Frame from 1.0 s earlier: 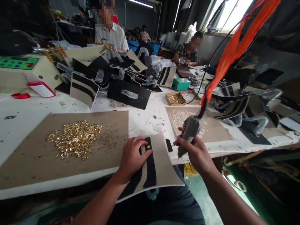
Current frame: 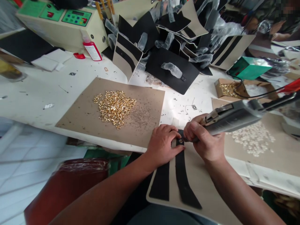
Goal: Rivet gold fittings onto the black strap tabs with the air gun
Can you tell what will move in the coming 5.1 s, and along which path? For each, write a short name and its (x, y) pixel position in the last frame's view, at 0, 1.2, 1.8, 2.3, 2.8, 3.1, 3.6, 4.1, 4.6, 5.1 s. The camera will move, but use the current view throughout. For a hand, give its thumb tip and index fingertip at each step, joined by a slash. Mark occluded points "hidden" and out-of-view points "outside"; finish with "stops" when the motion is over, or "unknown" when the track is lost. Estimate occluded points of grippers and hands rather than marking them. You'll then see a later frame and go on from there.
grey air gun on orange strap: (226, 119) (256, 122) outside outside stops
black and beige striped bag panel: (187, 181) (182, 167) (188, 154) (199, 181) outside (122, 221) (128, 202) (148, 211) (154, 212) (158, 209)
small gold fitting: hidden hidden hidden hidden hidden (120, 125) (148, 127) (179, 138) stops
left hand: (184, 148)/(181, 139) (182, 149)/(180, 140) (176, 144)/(177, 140) (182, 189)/(183, 176) outside/(149, 191) outside/(124, 200) (116, 199)/(129, 182) (135, 210)/(143, 191) (141, 216)/(147, 192) (145, 209)/(149, 188)
right hand: (191, 123)/(195, 130) (222, 124)/(210, 130) outside (290, 219)/(294, 201) unknown

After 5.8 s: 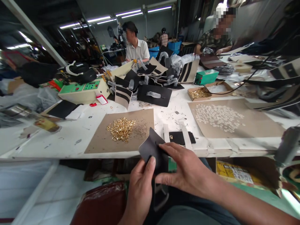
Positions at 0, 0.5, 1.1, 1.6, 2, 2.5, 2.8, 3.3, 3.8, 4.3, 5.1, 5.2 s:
black and beige striped bag panel: (155, 161) (183, 187) (181, 173) (178, 162) (178, 161) (178, 162) (176, 160) (178, 155) (178, 156) (179, 159) (179, 165) (178, 165)
small pale washer: hidden hidden hidden hidden hidden hidden hidden hidden (225, 130) (221, 132) (195, 135) (189, 135)
left hand: (155, 159)/(157, 153) (171, 151)/(162, 139) (171, 149)/(167, 144) (168, 136)/(165, 132) (167, 136)/(165, 131) (167, 136)/(163, 127) (171, 137)/(172, 128) (173, 137)/(171, 131) (174, 137)/(171, 131) (174, 140)/(171, 133) (176, 143)/(171, 134) (176, 142)/(171, 134)
right hand: (158, 177)/(157, 148) (185, 154)/(177, 152) (177, 145)/(177, 143) (175, 133)/(180, 138) (175, 134)/(179, 136) (175, 133)/(178, 135) (174, 132)/(176, 133) (221, 127)/(221, 127) (226, 128)/(223, 129) (220, 131)/(223, 134) (172, 135)/(173, 137) (172, 134)/(173, 137)

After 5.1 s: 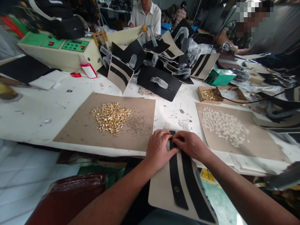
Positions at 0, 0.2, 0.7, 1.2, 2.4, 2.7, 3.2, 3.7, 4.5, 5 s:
grey air gun on orange strap: (285, 179) (285, 179) (289, 172) (292, 165) (204, 117) (199, 116) (190, 121) (261, 126) (279, 172) (279, 172)
black and beige striped bag panel: (178, 180) (177, 179) (178, 170) (178, 174) (178, 179) (178, 179) (176, 177) (179, 174) (180, 169) outside
small pale washer: (195, 141) (189, 141) (171, 139) (171, 139) (171, 139) (171, 139) (171, 139) (171, 139) (167, 135) hidden
left hand: (177, 150)/(173, 138) (177, 149)/(173, 138) (176, 143)/(175, 136) (176, 148)/(175, 140) (178, 150)/(176, 141) (178, 150)/(175, 141) (177, 147)/(173, 139) (177, 149)/(174, 140) (174, 144)/(171, 137) unknown

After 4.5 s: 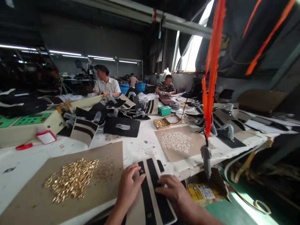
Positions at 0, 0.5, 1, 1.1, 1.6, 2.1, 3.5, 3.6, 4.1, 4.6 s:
black and beige striped bag panel: (150, 194) (194, 179) (244, 111) (230, 107) hidden hidden hidden hidden hidden hidden
black and beige striped bag panel: (122, 127) (122, 127) (122, 127) (122, 127) (118, 128) (126, 138) (108, 203) (111, 198) (120, 197) (119, 198)
small gold fitting: hidden hidden hidden hidden hidden hidden (136, 158) (140, 162) (141, 169) (138, 174)
right hand: (161, 200)/(155, 192) (197, 170)/(190, 171) (249, 107)/(244, 111) (226, 113)/(222, 116) (125, 134)/(126, 128) (125, 131)/(129, 130) (137, 158)/(138, 159) (141, 163)/(142, 164) (144, 170)/(144, 173) (140, 173)/(140, 175)

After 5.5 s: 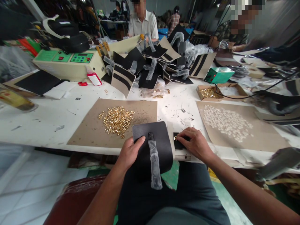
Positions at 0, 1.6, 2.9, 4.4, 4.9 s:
black and beige striped bag panel: (152, 151) (192, 213) (184, 172) (181, 167) (185, 159)
small gold fitting: (175, 138) (206, 155) hidden hidden hidden
left hand: (146, 137)/(147, 135) (169, 213)/(169, 167) (172, 139)/(169, 135) (171, 137)/(168, 119) (178, 137)/(177, 131)
right hand: (178, 136)/(178, 138) (186, 212)/(175, 179) (183, 136)/(184, 141) (181, 137)/(182, 138) (187, 133)/(186, 131)

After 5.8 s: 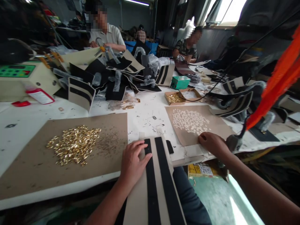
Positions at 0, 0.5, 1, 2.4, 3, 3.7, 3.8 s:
grey air gun on orange strap: (232, 144) (232, 144) (232, 144) hidden (175, 122) (168, 125) (168, 125)
black and beige striped bag panel: (154, 184) (156, 195) (155, 195) (156, 190) (156, 196) (155, 195) (154, 195)
small pale washer: (199, 137) (177, 143) (148, 151) stops
left hand: (148, 153)/(147, 147) (151, 156)/(147, 148) (151, 157)/(147, 149) (149, 156)/(149, 151) stops
right hand: (200, 137)/(202, 141) (149, 150)/(149, 154) (148, 150)/(150, 154) unknown

